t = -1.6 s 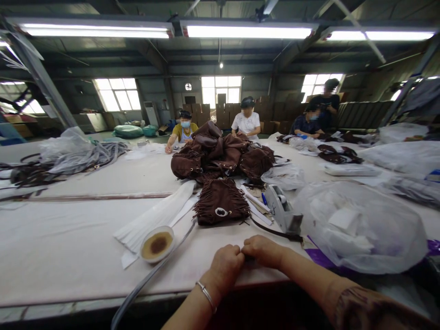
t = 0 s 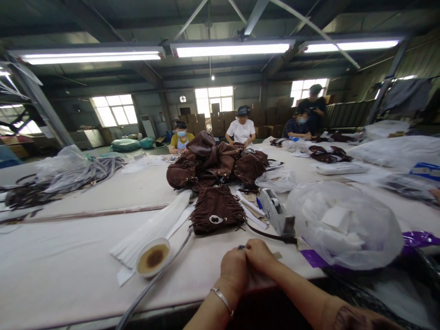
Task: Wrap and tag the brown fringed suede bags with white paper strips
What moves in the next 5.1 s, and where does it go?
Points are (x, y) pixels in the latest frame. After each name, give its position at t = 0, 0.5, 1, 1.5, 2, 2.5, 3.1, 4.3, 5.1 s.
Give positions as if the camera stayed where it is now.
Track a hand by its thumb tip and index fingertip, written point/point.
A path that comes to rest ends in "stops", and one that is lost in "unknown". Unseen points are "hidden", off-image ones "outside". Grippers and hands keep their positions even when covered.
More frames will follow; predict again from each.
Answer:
gray paper-wrapped strap: (151, 283) (149, 286) (150, 284) (234, 258) (236, 254) (235, 253) (233, 254) (239, 260) (238, 254)
right hand: (246, 249)/(246, 255) (240, 251)/(240, 252) (238, 256)/(238, 257) (240, 255)/(239, 256) (241, 252)/(242, 254) (238, 251)/(241, 251) (236, 251)/(239, 251) (240, 255)/(243, 253) unknown

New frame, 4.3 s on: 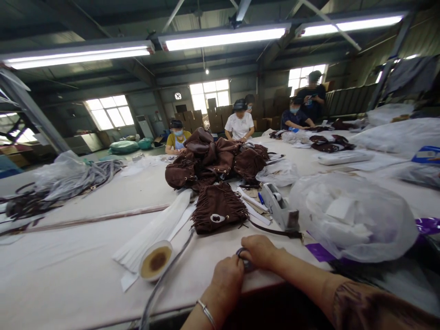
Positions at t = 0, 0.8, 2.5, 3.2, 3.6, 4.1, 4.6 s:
gray paper-wrapped strap: (243, 258) (242, 252) (242, 249) (237, 250) (238, 265) (234, 257) (233, 266)
left hand: (238, 271)/(243, 267) (243, 267)/(248, 261) (243, 266)/(246, 265) (238, 269)/(241, 264) (235, 284)/(239, 271) (229, 273)/(235, 268) (227, 278)/(230, 275)

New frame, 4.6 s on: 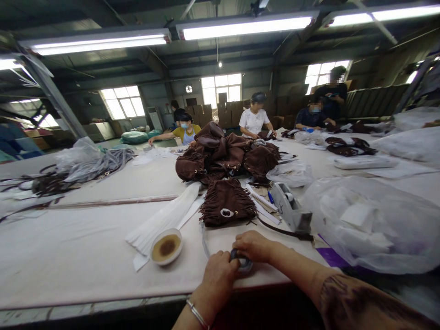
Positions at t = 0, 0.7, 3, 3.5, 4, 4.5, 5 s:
gray paper-wrapped strap: (241, 260) (233, 259) hidden hidden (230, 249) (213, 238) (227, 244)
brown cardboard strip: hidden hidden (260, 204) (262, 203) (262, 211) (231, 245) (218, 238)
right hand: (238, 254)/(240, 254) (231, 252)/(231, 253) (265, 214)/(268, 217) (270, 211)/(269, 214) (269, 213)/(270, 221) (242, 248)/(247, 259) (231, 251)/(230, 257)

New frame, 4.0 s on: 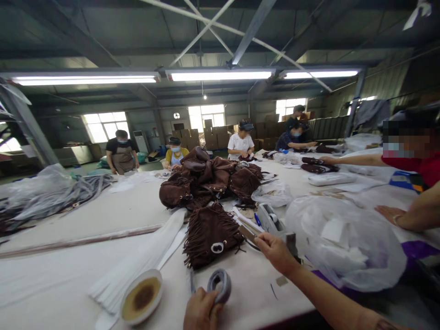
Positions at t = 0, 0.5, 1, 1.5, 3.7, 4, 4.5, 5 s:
gray paper-wrapped strap: (219, 286) (199, 275) (214, 280) (223, 286) (233, 312) (232, 317) (232, 317) (237, 317)
brown cardboard strip: (249, 236) (219, 280) (204, 275) (213, 276) hidden hidden hidden hidden
left hand: (215, 299)/(219, 294) (196, 285)/(202, 280) (214, 296)/(217, 305) (220, 305)/(222, 312) (237, 325)/(240, 329) (238, 321)/outside (240, 323)/outside (242, 322)/outside
right hand: (256, 238)/(258, 246) (230, 283)/(236, 297) (218, 289)/(218, 297) (228, 294)/(226, 297) (230, 304)/(226, 307) (230, 303)/(235, 314) (234, 311)/(239, 324) (240, 310)/(240, 314)

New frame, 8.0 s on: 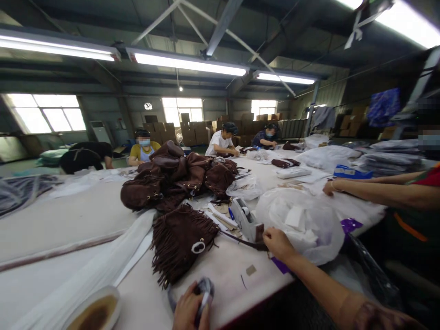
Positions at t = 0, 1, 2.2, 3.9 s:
brown fringed suede bag: (182, 241) (182, 241) (182, 241) (191, 226)
gray paper-wrapped strap: hidden (205, 298) (191, 287) hidden
brown strap with buckle: (243, 242) (243, 242) (243, 242) (225, 299)
right hand: (264, 237)/(262, 243) (211, 301)/(219, 311) (192, 297)/(197, 305) (228, 292)/(218, 299)

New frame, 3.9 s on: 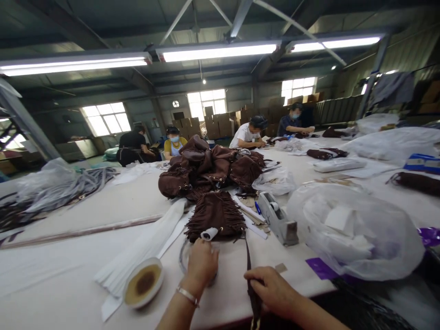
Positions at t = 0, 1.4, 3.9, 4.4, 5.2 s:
brown fringed suede bag: (217, 216) (227, 221) stops
brown strap with buckle: (252, 289) (227, 294) hidden hidden (247, 268)
right hand: (255, 283)/(245, 287) (236, 291)/(235, 290) unknown

